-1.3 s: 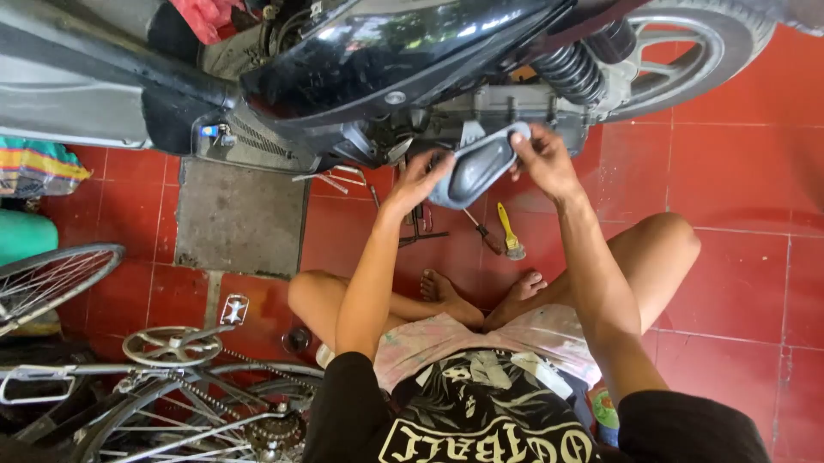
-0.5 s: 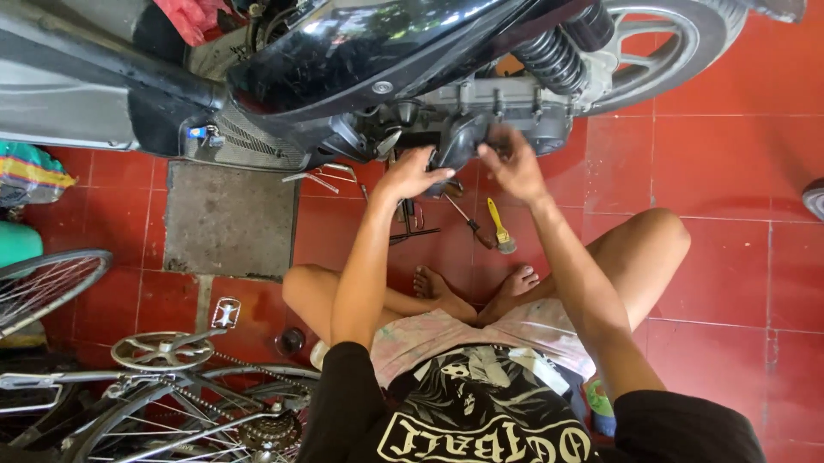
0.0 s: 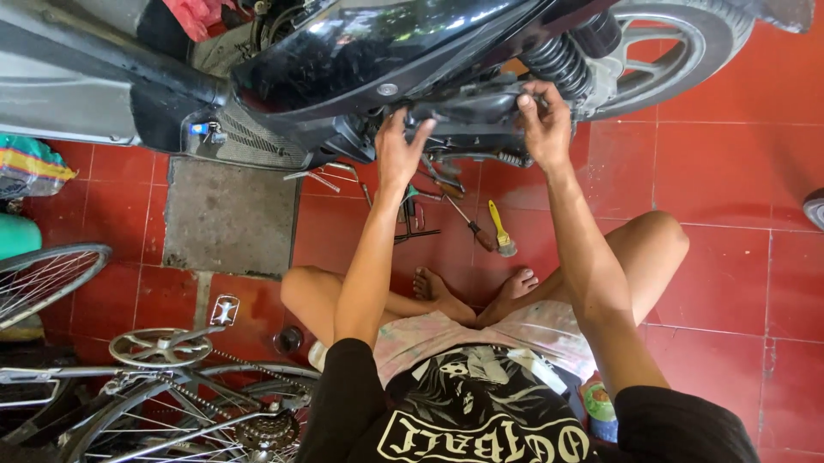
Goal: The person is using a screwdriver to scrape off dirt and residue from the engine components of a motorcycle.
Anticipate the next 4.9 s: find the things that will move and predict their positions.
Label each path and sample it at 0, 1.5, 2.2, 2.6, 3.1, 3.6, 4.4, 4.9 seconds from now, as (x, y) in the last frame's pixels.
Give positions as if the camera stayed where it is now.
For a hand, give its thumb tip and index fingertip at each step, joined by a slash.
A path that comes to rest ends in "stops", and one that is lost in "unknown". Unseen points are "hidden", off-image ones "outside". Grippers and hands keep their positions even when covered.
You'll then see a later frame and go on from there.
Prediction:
black and grey plastic cover: (471, 107) (453, 90) (454, 88) (458, 83) (473, 84) (472, 80) (456, 93) (453, 92)
left hand: (431, 120)/(408, 107) (405, 99)/(394, 97) (404, 103)/(400, 107) (403, 102)/(396, 102) (456, 89)/(441, 95) (453, 81)/(438, 79) (446, 91)/(430, 85) (447, 97)/(441, 101)
right hand: (522, 94)/(524, 91) (498, 73)/(504, 74) (499, 73)/(509, 64) (496, 66)/(507, 65) (493, 71)/(496, 72) (494, 69)/(494, 73) (461, 66)/(487, 57) (471, 67)/(489, 42)

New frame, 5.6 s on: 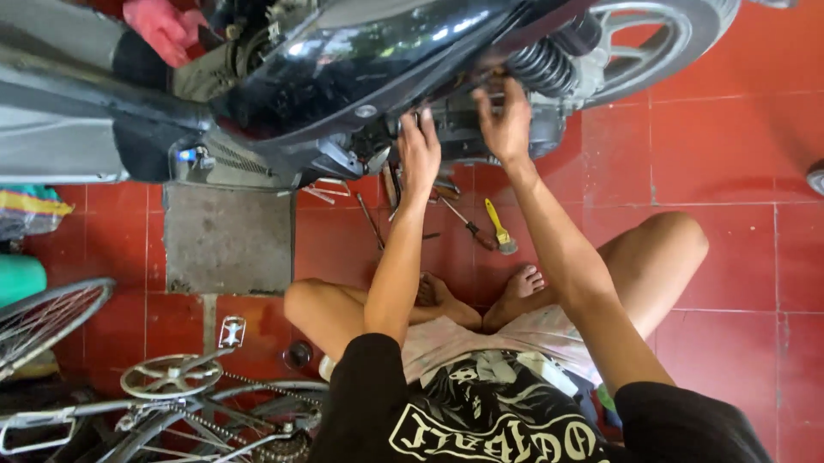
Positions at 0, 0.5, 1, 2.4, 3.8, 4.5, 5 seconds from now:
screwdriver with red and black handle: (469, 225) (467, 218) (479, 218) (511, 198) (510, 190) (485, 175) (480, 172)
left hand: (427, 113)/(424, 110) (418, 171)/(428, 169) (427, 153)/(432, 150) (454, 120)/(464, 119) (468, 93)/(486, 93) (468, 81)/(485, 78) (477, 79)/(488, 84)
right hand: (477, 90)/(491, 90) (480, 241)/(474, 234) (504, 213)/(489, 208) (539, 228)/(534, 209) (518, 226)/(523, 206) (488, 215)/(493, 194) (489, 207)/(471, 213)

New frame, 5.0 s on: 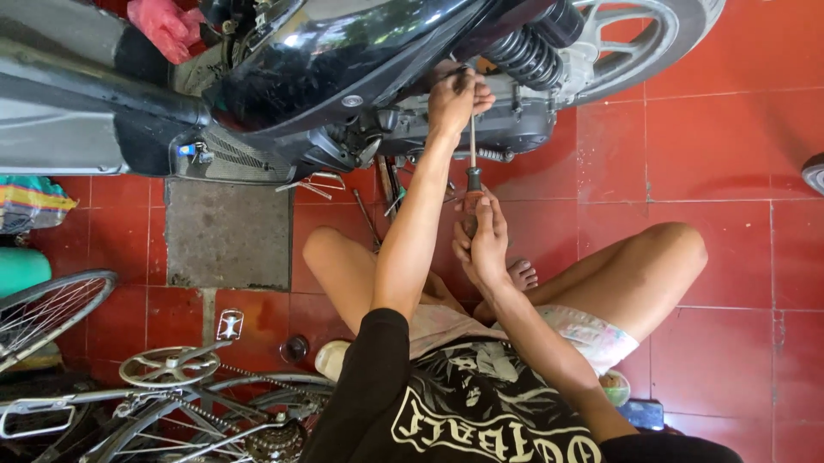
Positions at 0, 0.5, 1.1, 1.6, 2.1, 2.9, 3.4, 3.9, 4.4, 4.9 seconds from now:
screwdriver with red and black handle: (472, 159) (471, 160) (475, 161) (474, 160) (507, 172) (476, 169) (480, 153) (487, 158) (481, 158) (479, 157)
left hand: (472, 72)/(482, 78) (461, 76)/(480, 79) (473, 77)/(478, 74) (470, 75)/(481, 82) (453, 102)/(450, 103) (448, 98)/(443, 107) (446, 91)/(442, 101) (462, 82)/(467, 104) (466, 76)/(482, 82) (466, 76)/(481, 82)
right hand: (483, 196)/(465, 202) (484, 200)/(472, 184) (485, 190)/(465, 194) (479, 189)/(462, 187) (487, 186)/(488, 193) (468, 169)/(470, 183) (470, 150)/(473, 165) (477, 159)/(475, 155) (473, 168)/(471, 148) (471, 167)/(467, 149)

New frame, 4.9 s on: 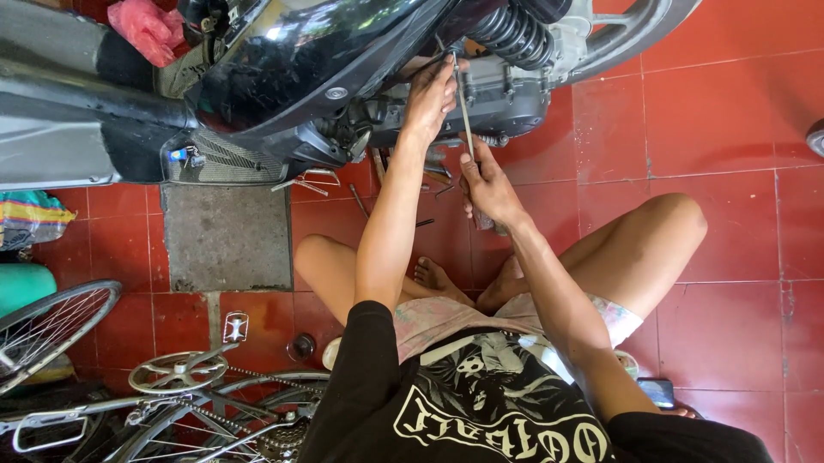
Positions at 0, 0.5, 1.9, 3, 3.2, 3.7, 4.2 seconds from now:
left hand: (452, 60)/(468, 65) (452, 56)/(468, 64) (453, 55)/(469, 70) (463, 71)/(458, 94) (463, 69)/(456, 93) (460, 65)/(472, 79) (464, 64)/(476, 79)
right hand: (461, 154)/(457, 136) (465, 150)/(462, 131) (469, 148)/(457, 132) (463, 166)/(450, 169) (466, 161)/(446, 166) (483, 158)/(460, 159) (483, 170)/(472, 166)

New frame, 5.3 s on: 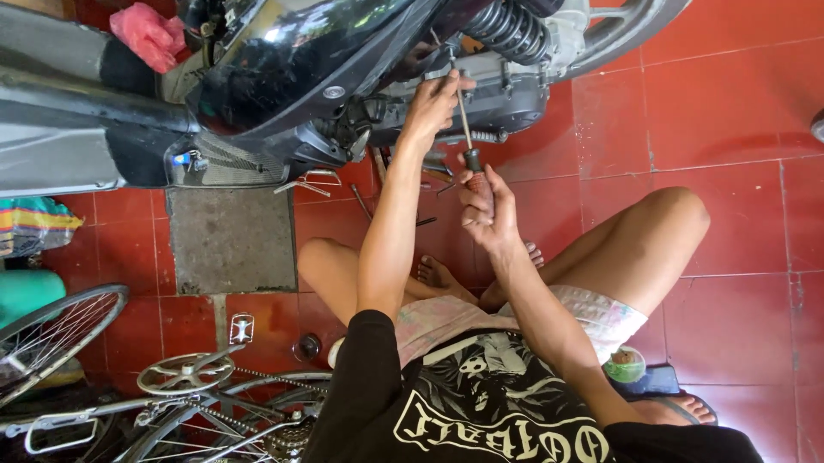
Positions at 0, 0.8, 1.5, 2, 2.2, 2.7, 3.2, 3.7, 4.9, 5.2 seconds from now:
left hand: (457, 74)/(475, 88) (429, 65)/(436, 79) (428, 63)/(451, 73) (470, 91)/(475, 110) (462, 87)/(475, 102) (465, 92)/(473, 113) (469, 88)/(470, 112) (468, 93)/(466, 113) (459, 88)/(472, 101) (462, 85)/(472, 108)
right hand: (484, 169)/(460, 159) (484, 167)/(462, 159) (485, 164)/(470, 157) (464, 180)/(472, 172) (483, 170)/(457, 170) (480, 170)/(455, 173) (481, 176)/(465, 184) (467, 185)/(473, 185) (472, 174)/(467, 179) (479, 167)/(453, 168)

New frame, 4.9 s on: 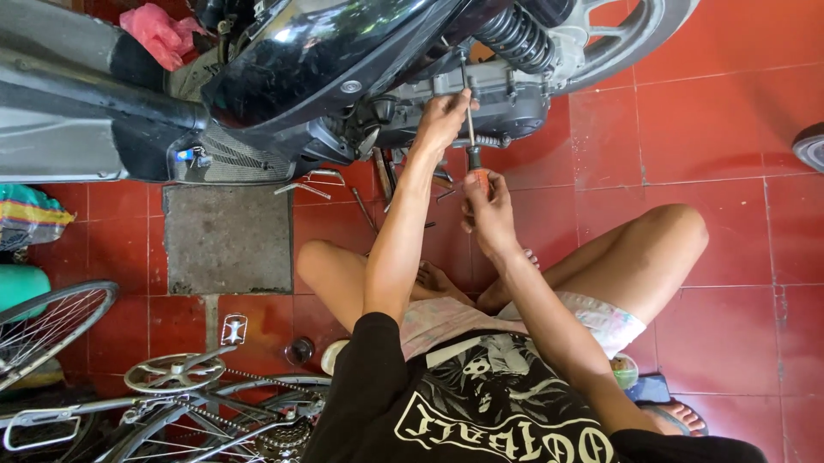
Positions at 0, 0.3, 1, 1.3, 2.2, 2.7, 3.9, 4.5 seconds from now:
left hand: (467, 89)/(478, 103) (471, 85)/(478, 108) (461, 83)/(476, 99) (467, 85)/(476, 103) (465, 76)/(478, 94) (464, 75)/(480, 90) stops
right hand: (477, 171)/(471, 176) (484, 163)/(459, 164) (477, 166)/(458, 161) (469, 167)/(467, 167) (477, 160)/(459, 162) (482, 162)/(460, 155) (484, 164)/(471, 162) (480, 166)/(475, 163)

